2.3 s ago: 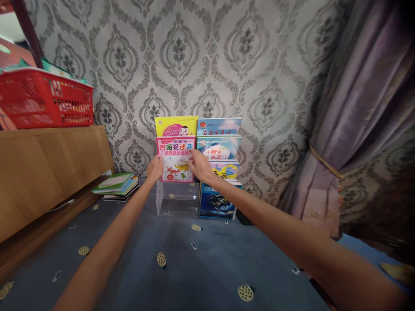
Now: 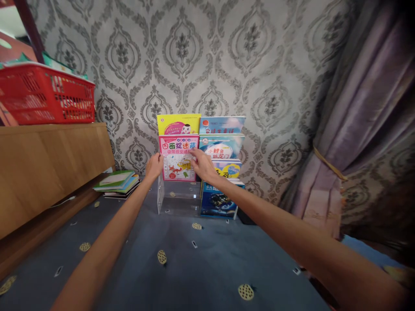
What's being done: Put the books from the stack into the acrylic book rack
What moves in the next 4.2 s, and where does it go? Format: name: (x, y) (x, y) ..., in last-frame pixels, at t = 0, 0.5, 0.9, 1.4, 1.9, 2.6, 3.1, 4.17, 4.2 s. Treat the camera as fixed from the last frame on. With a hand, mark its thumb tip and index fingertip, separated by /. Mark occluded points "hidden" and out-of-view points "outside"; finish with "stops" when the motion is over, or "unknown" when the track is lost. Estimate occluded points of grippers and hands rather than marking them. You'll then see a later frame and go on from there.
left hand: (161, 156)/(163, 160) (161, 156)/(163, 160) (161, 157)/(162, 159) (154, 163)/(156, 163) (135, 192)/(135, 188) (122, 189)/(119, 185) (115, 189)/(118, 189) (113, 194)/(116, 192) (113, 195)/(116, 192)
right hand: (192, 160)/(186, 152) (193, 161)/(186, 154) (193, 161)/(187, 155) (184, 205)/(174, 201) (175, 250)/(166, 246) (175, 250)/(167, 250) stops

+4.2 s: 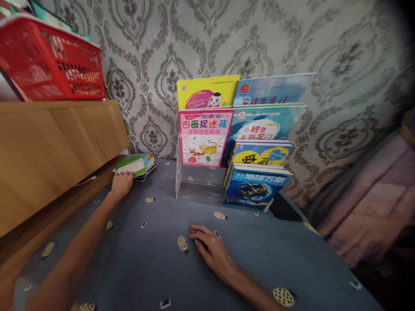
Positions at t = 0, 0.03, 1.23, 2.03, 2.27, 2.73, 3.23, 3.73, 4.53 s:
green picture book: (131, 165) (131, 166) (144, 208) (150, 221) (163, 236) (201, 260) (250, 266) (257, 267) (318, 282)
left hand: (130, 177)/(132, 175) (130, 178)/(133, 175) (143, 223)/(145, 216) (140, 204)/(135, 198) (149, 214)/(141, 208) (164, 230)/(154, 229) (187, 241)/(184, 249) (197, 235)/(199, 235) (241, 240)/(245, 235)
right hand: (196, 240)/(186, 239) (196, 240)/(186, 240) (196, 241)/(186, 240) (194, 242)/(184, 239) (192, 246)/(183, 243) (191, 255)/(192, 260) (195, 255)/(191, 248) (204, 245)/(199, 232) (247, 247)/(245, 226)

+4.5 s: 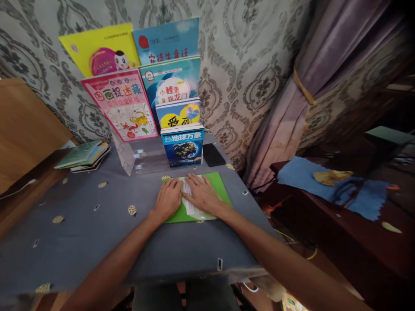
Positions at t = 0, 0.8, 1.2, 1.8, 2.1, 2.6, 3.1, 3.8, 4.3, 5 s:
green picture book: (196, 196) (196, 198) (193, 196) (194, 204) (199, 221) (205, 254) (206, 263) (179, 218) (181, 201) (196, 210)
left hand: (179, 190)/(183, 185) (176, 191)/(181, 183) (174, 192)/(175, 184) (174, 200)/(173, 191) (175, 214)/(174, 203) (176, 234)/(176, 219) (173, 234)/(177, 221) (157, 251)/(163, 242) (157, 212)/(164, 202) (162, 195)/(165, 188)
right hand: (184, 193)/(184, 179) (197, 186)/(194, 177) (203, 188)/(206, 177) (209, 196)/(211, 183) (215, 212)/(217, 196) (245, 293)/(229, 231) (247, 270)/(229, 245) (199, 201)/(200, 192) (203, 203)/(198, 204) (219, 200)/(217, 194)

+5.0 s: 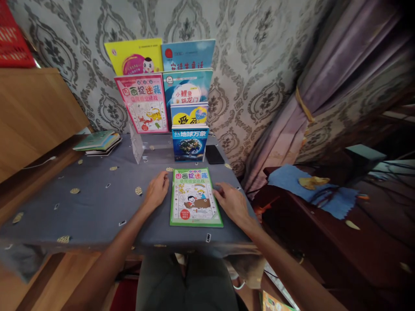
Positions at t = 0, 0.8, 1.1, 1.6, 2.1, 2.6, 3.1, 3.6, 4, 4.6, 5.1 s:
left hand: (167, 180)/(170, 175) (180, 177)/(183, 172) (179, 175)/(181, 171) (177, 174)/(180, 170) (176, 175)/(179, 170) (176, 175)/(179, 170) (176, 174)/(178, 170) (176, 174)/(178, 171) (175, 174)/(178, 170) (165, 173)/(172, 165) (166, 172)/(171, 165)
right hand: (215, 190)/(214, 186) (206, 176)/(202, 170) (203, 174)/(199, 168) (205, 180)/(201, 173) (214, 214)/(208, 201) (175, 235)/(168, 219) (220, 229)/(210, 218) (214, 206)/(207, 205) (199, 174)/(197, 168) (192, 175)/(189, 171) (177, 195)/(168, 196)

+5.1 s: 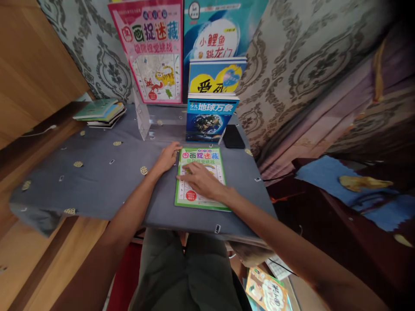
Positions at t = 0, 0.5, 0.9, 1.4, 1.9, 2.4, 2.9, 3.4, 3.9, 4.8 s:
green picture book: (200, 177) (202, 177) (201, 178) (202, 177) (202, 178) (201, 179) (199, 181) (199, 181) (182, 185) (177, 183)
left hand: (175, 152)/(182, 145) (175, 152)/(182, 145) (177, 152)/(183, 146) (224, 205)/(233, 197) (214, 186)/(221, 181) (187, 158)/(187, 150) (183, 159)/(185, 153) (183, 159)/(186, 155) (187, 158)/(188, 159) (207, 169)/(205, 169)
right hand: (186, 180)/(176, 180) (188, 167)/(183, 162) (221, 156)/(213, 151) (218, 156)/(212, 150) (222, 157)/(215, 149) (218, 159)/(216, 151) (217, 160)/(213, 155) (221, 155)/(220, 148) (210, 159)/(209, 156) (217, 159)/(213, 157)

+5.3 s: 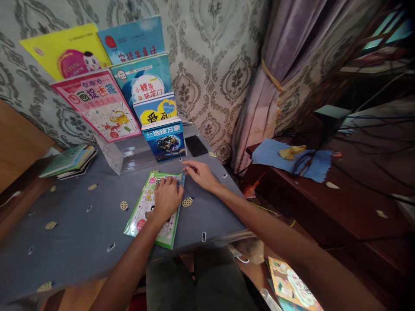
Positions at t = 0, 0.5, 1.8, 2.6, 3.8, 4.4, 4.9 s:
green picture book: (156, 206) (161, 206) (161, 201) (162, 203) (164, 195) (169, 186) (169, 186)
left hand: (180, 184)/(179, 184) (166, 226)/(169, 204) (179, 225)/(181, 216) (160, 213)/(161, 202) (147, 183)/(148, 181) (154, 175)/(154, 171) (155, 177)/(154, 172)
right hand: (186, 168)/(179, 165) (179, 178)/(174, 178) (171, 187)/(166, 180) (165, 201)/(161, 190) (170, 174)/(173, 165) (175, 164)/(176, 165) (174, 165)/(174, 165)

